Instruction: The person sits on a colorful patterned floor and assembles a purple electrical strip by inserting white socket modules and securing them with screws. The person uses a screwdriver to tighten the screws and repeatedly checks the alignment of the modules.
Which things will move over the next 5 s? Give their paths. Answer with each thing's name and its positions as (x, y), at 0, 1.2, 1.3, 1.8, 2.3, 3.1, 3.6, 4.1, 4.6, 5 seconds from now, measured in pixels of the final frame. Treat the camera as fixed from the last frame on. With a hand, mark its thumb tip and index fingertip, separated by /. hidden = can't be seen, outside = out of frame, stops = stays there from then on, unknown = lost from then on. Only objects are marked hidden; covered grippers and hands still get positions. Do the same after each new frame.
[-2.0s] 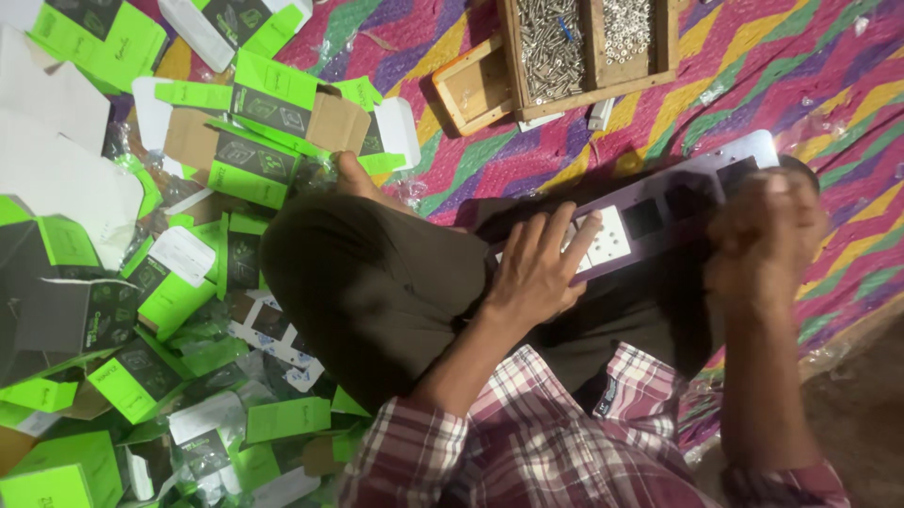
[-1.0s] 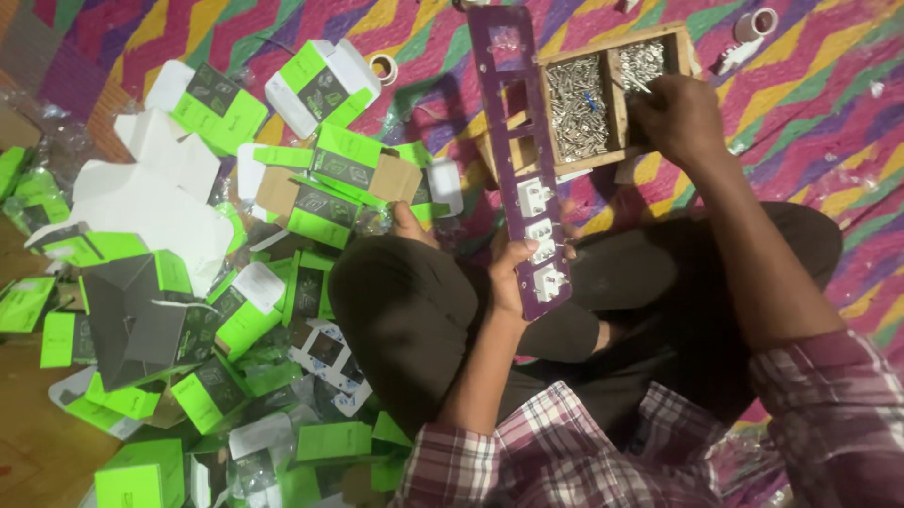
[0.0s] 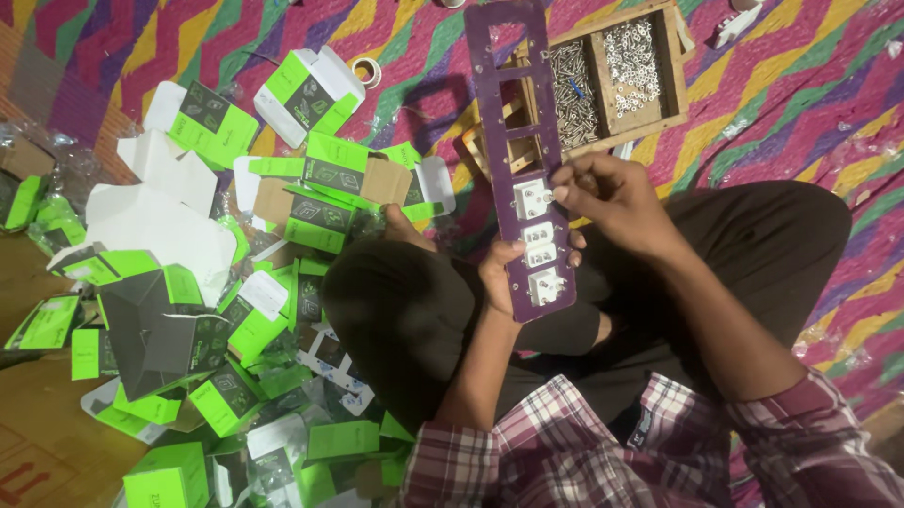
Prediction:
purple strip plate with white socket modules: (525, 164) (534, 166) (537, 164) (540, 169) (538, 170) (542, 177) (544, 168) (540, 164) (549, 163) (549, 161)
screwdriver with amber handle: (588, 183) (603, 205) (606, 205) (597, 199) (588, 193) (608, 207) (614, 206) (608, 203) (615, 199) (615, 200)
left hand: (513, 244)/(559, 205) (516, 243)/(564, 212) (518, 244)/(568, 216) (514, 239)/(565, 218) (517, 227)/(565, 202) (515, 237)/(568, 216) (518, 238)/(573, 211) stops
right hand: (562, 194)/(558, 189) (572, 209)/(567, 194) (575, 211)/(569, 195) (575, 207)/(577, 196) (575, 201)/(567, 183) (578, 210)/(578, 197) (584, 212)/(579, 193) (577, 212)/(573, 191) (585, 209)/(581, 192) (587, 210)/(581, 191)

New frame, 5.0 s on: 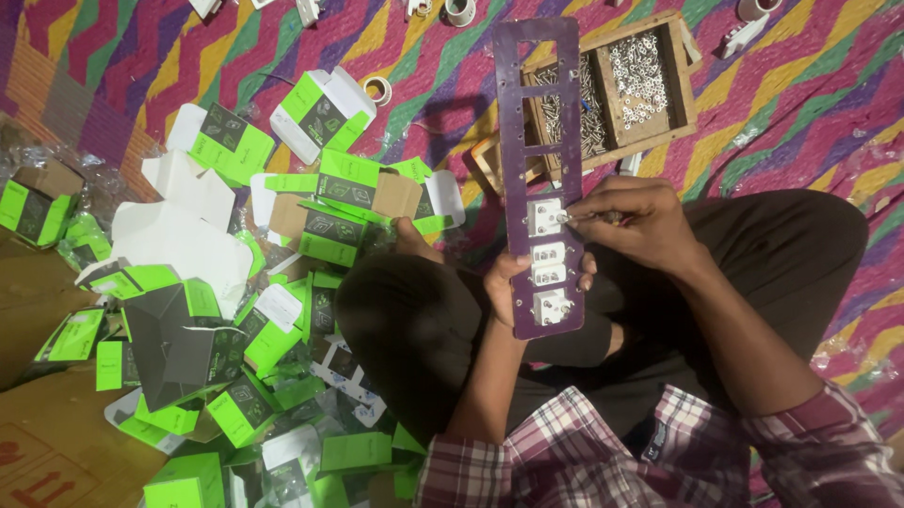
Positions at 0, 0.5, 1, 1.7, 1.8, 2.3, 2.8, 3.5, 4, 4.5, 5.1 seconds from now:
purple strip plate with white socket modules: (542, 181) (545, 180) (546, 180) (548, 178) (548, 177) (554, 176) (542, 175) (533, 175) (537, 176) (469, 174) (565, 156)
screwdriver with amber handle: (607, 217) (608, 220) (611, 219) (611, 216) (612, 216) (610, 217) (632, 226) (624, 228) (613, 221) (616, 188) (618, 198)
left hand: (519, 255)/(568, 226) (521, 257)/(570, 225) (522, 257)/(568, 224) (523, 253)/(573, 228) (524, 253)/(575, 227) (529, 253)/(578, 229) (519, 252)/(572, 221) (511, 254)/(574, 226) (510, 258)/(567, 229) (511, 253)/(501, 207) (565, 232)/(530, 183)
right hand: (581, 227)/(575, 209) (582, 224)/(579, 211) (585, 225)/(582, 211) (586, 224)/(578, 206) (586, 223)/(581, 207) (589, 224)/(585, 208) (596, 229)/(593, 209) (607, 222)/(634, 239) (599, 225)/(565, 192) (576, 198)/(564, 183) (582, 143)/(583, 132)

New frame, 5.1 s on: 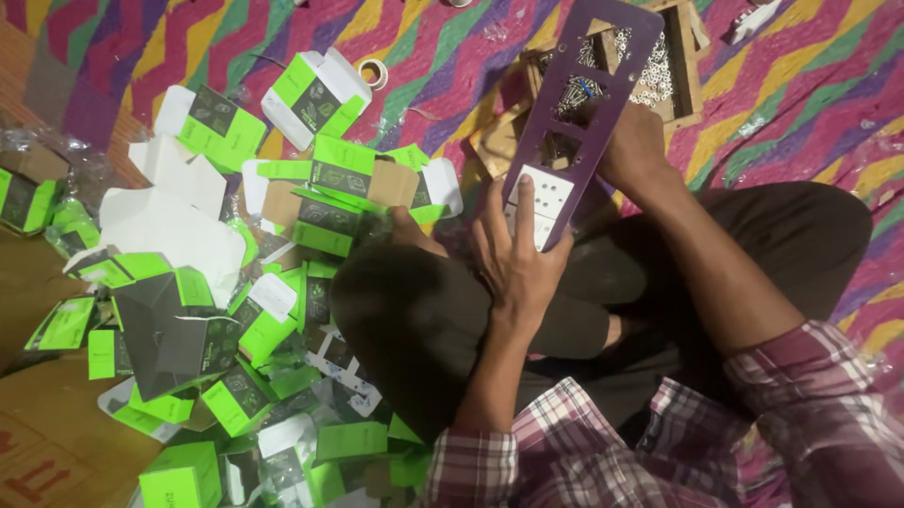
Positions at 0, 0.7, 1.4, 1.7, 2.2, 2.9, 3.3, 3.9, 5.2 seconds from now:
purple strip plate with white socket modules: (562, 148) (564, 151) (566, 153) (562, 151) (541, 144) (585, 158) (589, 159) (582, 161) (573, 161)
screwdriver with amber handle: (615, 191) (617, 203) (579, 215) (605, 206) (628, 98) (666, 85) (616, 197) (613, 200) (601, 213)
left hand: (560, 225)/(525, 176) (558, 228)/(534, 179) (564, 235)/(542, 198) (562, 233)/(553, 190) (554, 223)/(533, 181) (558, 230)/(572, 193) (565, 235)/(575, 189) (564, 235)/(568, 192) (555, 227)/(560, 188)
right hand: (580, 133)/(581, 122) (601, 191)/(597, 179) (577, 211)/(568, 195) (602, 193)/(602, 190) (635, 102)/(640, 100) (663, 94)/(671, 87) (596, 201)/(587, 187) (587, 205)/(584, 185) (579, 185)/(573, 176)

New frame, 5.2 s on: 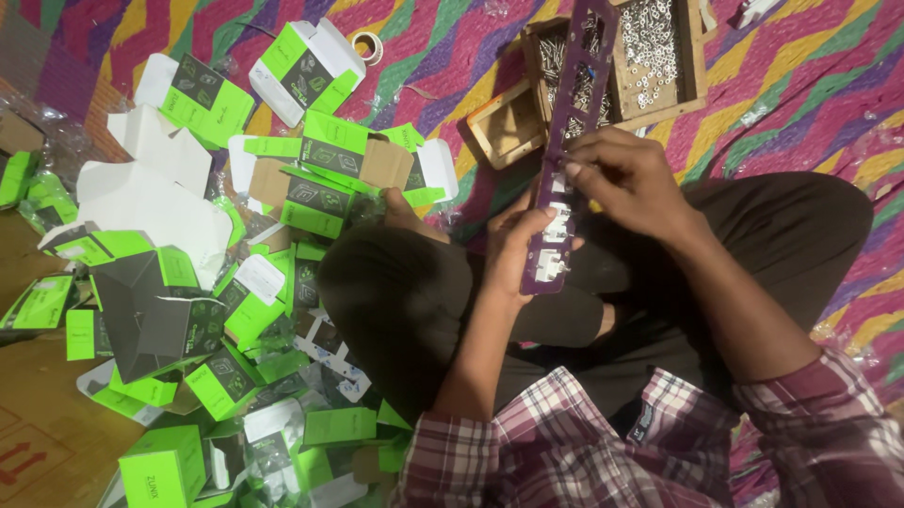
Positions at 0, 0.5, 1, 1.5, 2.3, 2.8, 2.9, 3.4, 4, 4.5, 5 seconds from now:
purple strip plate with white socket modules: (569, 144) (576, 136) (561, 147) (574, 140) (630, 159) (510, 125) (502, 129) (525, 143) (557, 153) (574, 159) (573, 159)
screwdriver with amber handle: (596, 198) (605, 161) (646, 112) stops
left hand: (549, 211)/(555, 172) (547, 214)/(563, 177) (534, 215)/(561, 179) (541, 219)/(569, 183) (600, 248)/(610, 205) (517, 209)/(512, 163) (513, 202)/(511, 168) (528, 197)/(528, 162) (550, 210)/(552, 165) (562, 216)/(567, 172) (560, 212)/(566, 173)
right hand: (574, 169)/(568, 159) (583, 160)/(579, 151) (648, 111)/(654, 63) (868, 214)/(891, 193) (626, 179)/(592, 172) (633, 158)/(628, 152) (616, 159)/(612, 154) (612, 153)/(600, 144) (595, 148)/(594, 131) (571, 177)/(568, 171) (572, 179)/(574, 167)

